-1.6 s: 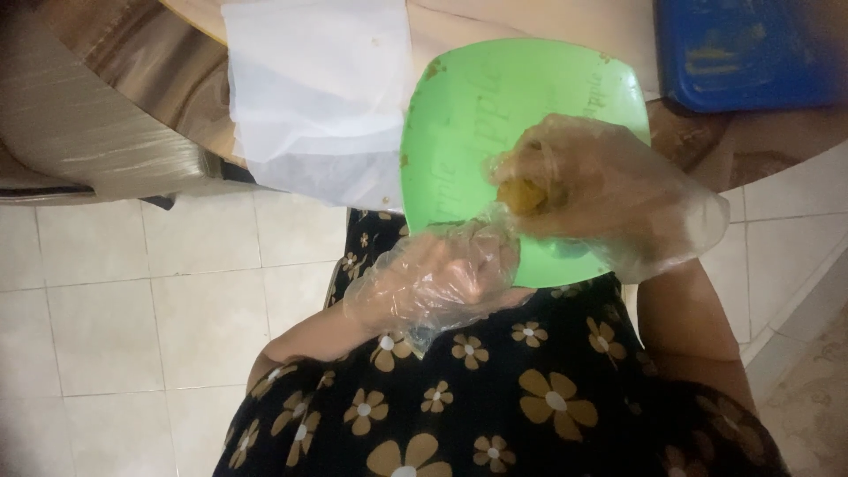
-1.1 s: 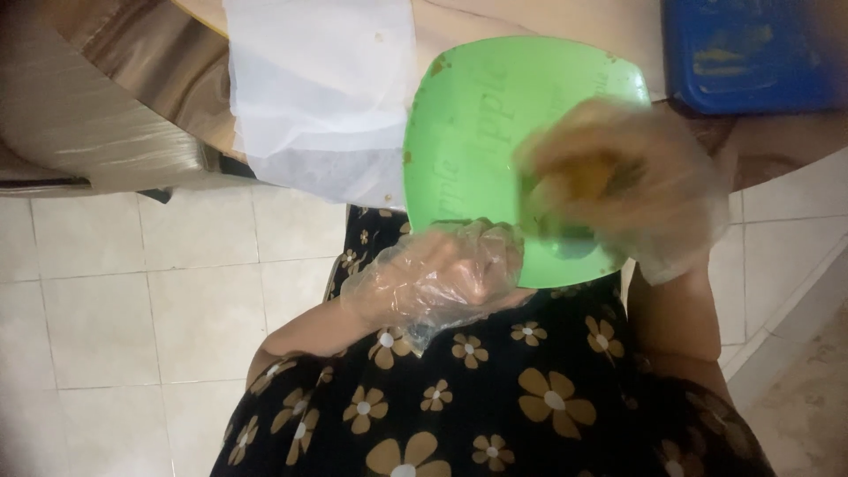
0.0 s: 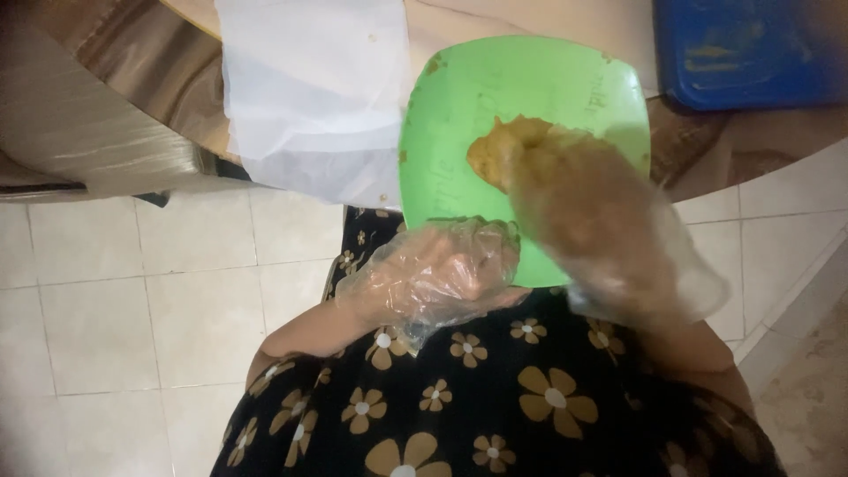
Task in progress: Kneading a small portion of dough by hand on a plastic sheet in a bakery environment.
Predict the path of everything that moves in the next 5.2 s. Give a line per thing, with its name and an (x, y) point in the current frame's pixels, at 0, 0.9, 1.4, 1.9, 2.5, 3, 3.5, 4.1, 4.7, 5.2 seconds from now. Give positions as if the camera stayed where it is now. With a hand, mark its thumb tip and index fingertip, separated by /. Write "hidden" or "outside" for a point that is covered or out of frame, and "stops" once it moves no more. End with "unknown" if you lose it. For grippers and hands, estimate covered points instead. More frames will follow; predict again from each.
green plastic plate: (523, 160) (523, 159) (522, 153) (519, 161) (519, 153) (501, 146) (521, 167) (515, 157) stops
lump of yellow-brown dough: (510, 154) (510, 157) (540, 162) (521, 165) (515, 148) (498, 146) (519, 167) (503, 165) (502, 168) (511, 181)
left hand: (512, 279)/(514, 257) (511, 277)/(501, 262) (523, 279)/(513, 239) (524, 280)/(506, 243) (519, 268)/(507, 234) (518, 266)/(498, 234) (511, 269)/(498, 248) (513, 277)/(493, 265) (511, 266)/(495, 245) (520, 285)/(506, 271)
right hand: (514, 174)/(530, 184) (505, 188)/(514, 188) (515, 168)/(498, 156) (547, 155)/(538, 167) (539, 178)/(532, 152) (528, 151)/(540, 179) (538, 175)/(554, 220) (493, 195)/(455, 119) (484, 196)/(470, 183) (491, 199)/(463, 184)

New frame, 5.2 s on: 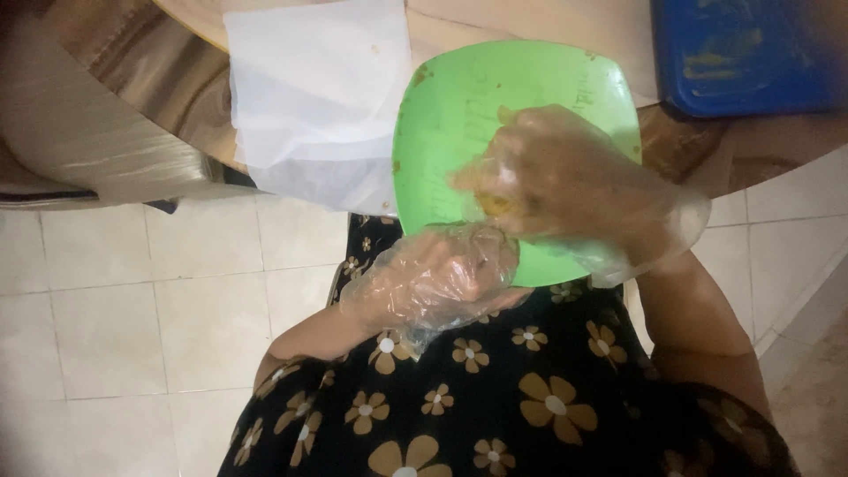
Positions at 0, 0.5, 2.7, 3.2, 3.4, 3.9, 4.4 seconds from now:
lump of yellow-brown dough: (510, 187) (523, 187) (534, 155) (526, 151) (521, 153) stops
left hand: (519, 289)/(505, 276) (505, 266)/(489, 246) (577, 353)/(639, 351) (496, 230)/(511, 230) (503, 234)/(507, 225) (498, 240)/(502, 233) (484, 254)/(502, 252)
right hand: (491, 204)/(463, 190) (492, 181)/(521, 198) (619, 62)/(657, 79) (485, 169)/(497, 175) (510, 177)/(524, 204) (530, 191)/(524, 171) (528, 184)/(529, 191)

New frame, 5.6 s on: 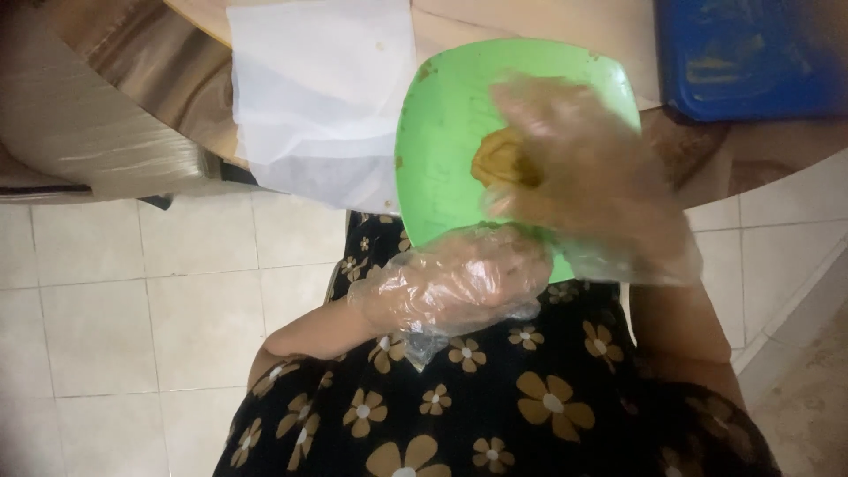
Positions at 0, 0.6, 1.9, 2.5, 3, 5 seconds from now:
lump of yellow-brown dough: (511, 160) (510, 165) (536, 154) (549, 156) (531, 145) (515, 148)
left hand: (506, 238)/(509, 235) (513, 232)/(513, 221) (463, 204)/(485, 201) (510, 244)/(527, 240) (501, 237)/(524, 226) (494, 241)/(496, 236)
right hand: (486, 190)/(493, 102) (468, 190)/(472, 173) (508, 153)/(490, 161) (564, 134)/(546, 147) (549, 164)/(566, 195) (519, 141)/(536, 180)

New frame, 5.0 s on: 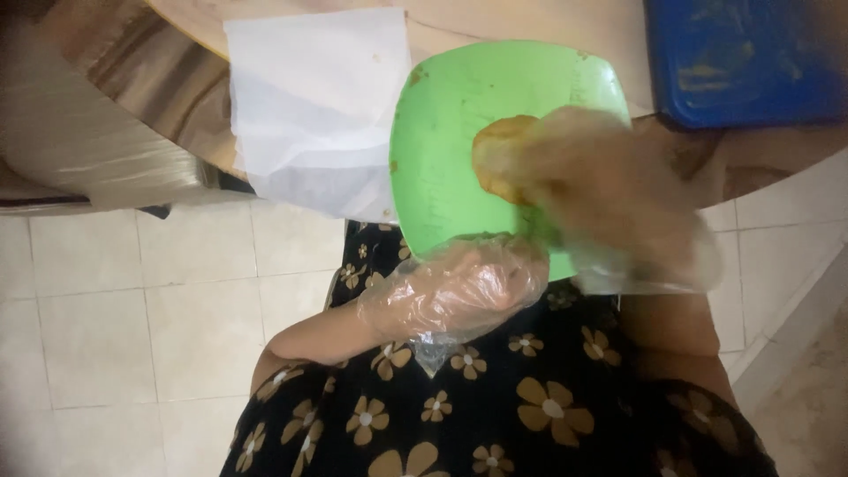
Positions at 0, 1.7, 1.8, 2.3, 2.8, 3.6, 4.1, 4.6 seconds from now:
lump of yellow-brown dough: (514, 158) (526, 155) (524, 159) (523, 151) (522, 158) (533, 157) (520, 158) (515, 155)
left hand: (493, 246)/(496, 240) (496, 224)/(503, 213) (504, 244)/(513, 234) (488, 232)/(497, 219) (485, 241)/(497, 233) (481, 208)/(489, 194) (505, 236)/(521, 230) (500, 231)/(518, 219)
right hand: (519, 150)/(536, 190) (551, 159)/(563, 201) (553, 162)/(561, 186) (531, 152)/(549, 168) (521, 173)/(515, 150) (536, 162)/(559, 168) (515, 142)/(526, 175) (518, 148)/(537, 195)

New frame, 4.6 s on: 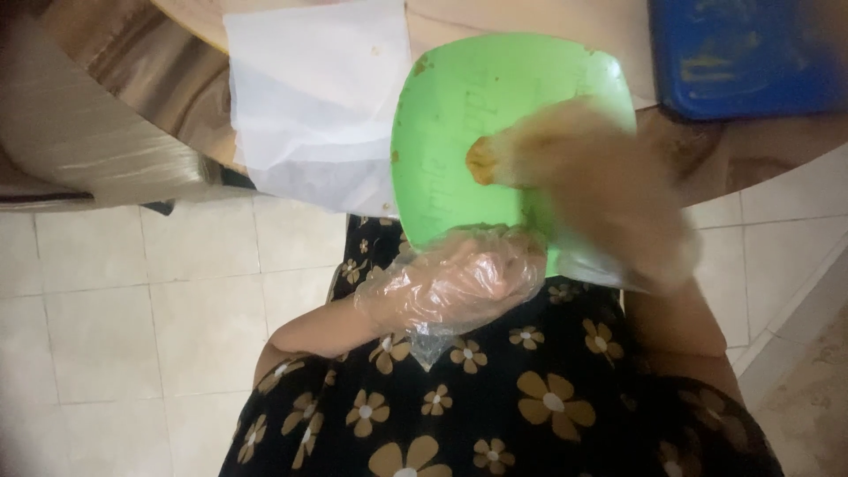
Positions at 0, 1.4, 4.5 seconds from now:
lump of yellow-brown dough: (514, 156) (506, 162) (541, 155)
left hand: (501, 232)/(519, 220) (476, 247)/(484, 244) (506, 255)/(521, 246)
right hand: (517, 150)/(537, 195) (479, 202)/(453, 101) (559, 161)/(569, 159)

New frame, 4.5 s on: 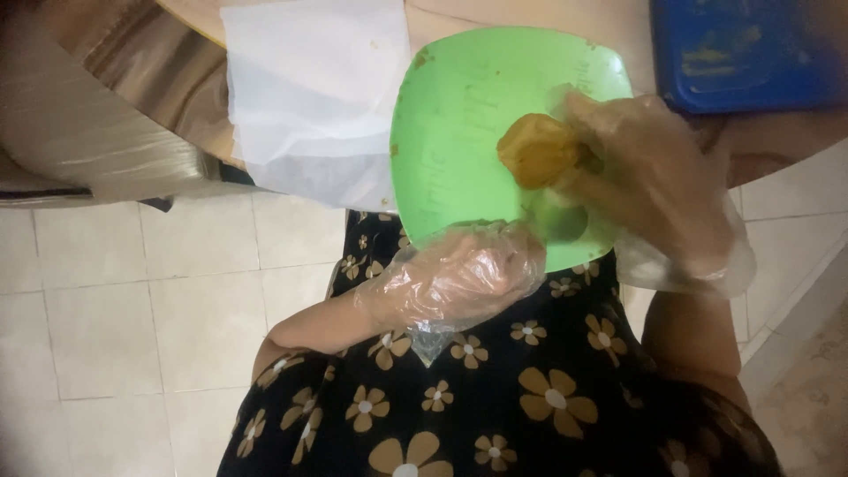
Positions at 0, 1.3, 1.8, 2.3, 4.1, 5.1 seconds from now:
lump of yellow-brown dough: (541, 150) (537, 149) (522, 145) (514, 143) (499, 139) (497, 150)
left hand: (505, 251)/(520, 242) (492, 250)/(503, 242) (510, 222)/(519, 233) (512, 214)/(498, 199) (385, 148)/(411, 168) (440, 157)/(442, 146)
right hand: (559, 155)/(569, 153) (535, 164)/(537, 198) (533, 154)/(571, 195) (550, 136)/(553, 186) (464, 189)/(456, 139) (485, 213)/(466, 119)

